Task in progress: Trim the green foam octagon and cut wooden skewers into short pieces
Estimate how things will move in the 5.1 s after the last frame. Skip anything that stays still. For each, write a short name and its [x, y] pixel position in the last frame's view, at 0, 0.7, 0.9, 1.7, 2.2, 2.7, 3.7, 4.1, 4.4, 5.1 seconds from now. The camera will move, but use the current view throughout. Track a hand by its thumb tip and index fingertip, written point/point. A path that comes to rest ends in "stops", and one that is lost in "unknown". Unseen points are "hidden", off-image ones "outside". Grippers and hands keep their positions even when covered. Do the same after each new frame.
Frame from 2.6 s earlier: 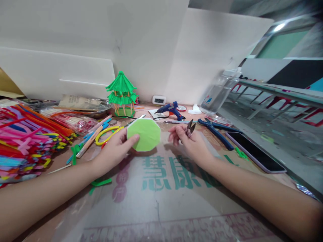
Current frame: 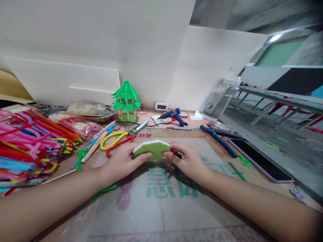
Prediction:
small metal thread snips: [178, 153] [170, 150] [168, 152] [166, 153] [166, 154] [174, 144] [171, 149] stops
left hand: [150, 154]/[151, 154] [147, 156]/[151, 153] [145, 156]/[151, 153] [142, 155]/[151, 152] [143, 156]/[152, 153] [148, 153]/[149, 143] [146, 154]/[151, 151] stops
right hand: [163, 152]/[163, 156] [175, 154]/[166, 144] [173, 155]/[165, 147] [173, 156]/[164, 148] [172, 156]/[164, 150] [177, 149]/[169, 141] [177, 153]/[167, 143] stops

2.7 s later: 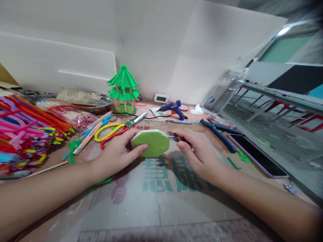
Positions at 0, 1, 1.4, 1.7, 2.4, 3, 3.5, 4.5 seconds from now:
small metal thread snips: [175, 138] [171, 142] [169, 144] [169, 144] [170, 143] [170, 143] [170, 143] [166, 148]
left hand: [146, 146]/[147, 136] [144, 148]/[149, 144] [144, 148]/[150, 145] [143, 148]/[150, 145] [144, 148]/[151, 145] [144, 148]/[151, 145] [143, 148]/[151, 146] [145, 151]/[152, 148]
right hand: [177, 142]/[169, 134] [177, 147]/[168, 136] [175, 148]/[166, 138] [175, 149]/[166, 139] [175, 148]/[167, 137] [175, 147]/[167, 138] [176, 147]/[167, 138] [173, 152]/[163, 144]

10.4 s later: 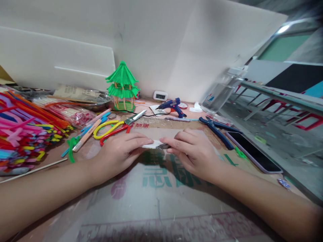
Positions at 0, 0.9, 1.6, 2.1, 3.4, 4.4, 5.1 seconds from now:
small metal thread snips: [165, 146] [172, 138] [177, 144] [170, 143] [170, 142] [177, 141] [169, 144]
left hand: [143, 149]/[152, 144] [144, 146]/[150, 143] [146, 142]/[148, 133] [141, 148]/[151, 143] [142, 148]/[151, 143] [148, 143]/[148, 134] [138, 148]/[151, 143]
right hand: [170, 149]/[161, 141] [173, 144]/[167, 133] [165, 143]/[165, 147] [176, 145]/[167, 137] [174, 146]/[167, 139] [168, 140]/[166, 141] [174, 147]/[166, 138]

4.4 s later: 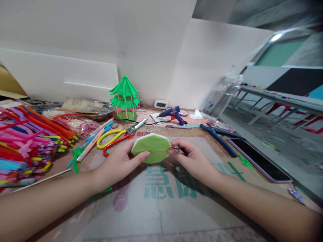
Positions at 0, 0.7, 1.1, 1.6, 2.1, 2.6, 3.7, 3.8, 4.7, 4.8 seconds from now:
small metal thread snips: [178, 149] [169, 153] [169, 154] [169, 152] [169, 152] [169, 152] [170, 152] [169, 154] [169, 151] [174, 153]
left hand: [149, 152]/[149, 143] [140, 158]/[152, 153] [141, 157]/[153, 152] [141, 157]/[152, 151] [140, 157]/[152, 151] [141, 157]/[153, 151] [140, 156]/[153, 150] [140, 156]/[153, 150] [140, 155]/[154, 150] [139, 153]/[152, 148]
right hand: [168, 149]/[167, 150] [175, 156]/[166, 147] [175, 157]/[166, 149] [174, 156]/[166, 147] [174, 156]/[166, 146] [174, 156]/[167, 146] [174, 157]/[167, 148] [173, 159]/[166, 149] [174, 157]/[167, 148] [175, 156]/[168, 147]

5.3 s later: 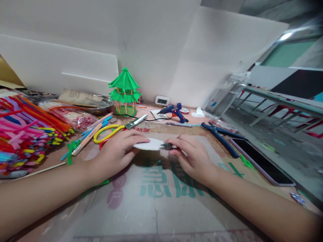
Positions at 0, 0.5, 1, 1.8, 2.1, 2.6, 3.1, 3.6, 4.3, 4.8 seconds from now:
small metal thread snips: [168, 146] [164, 149] stops

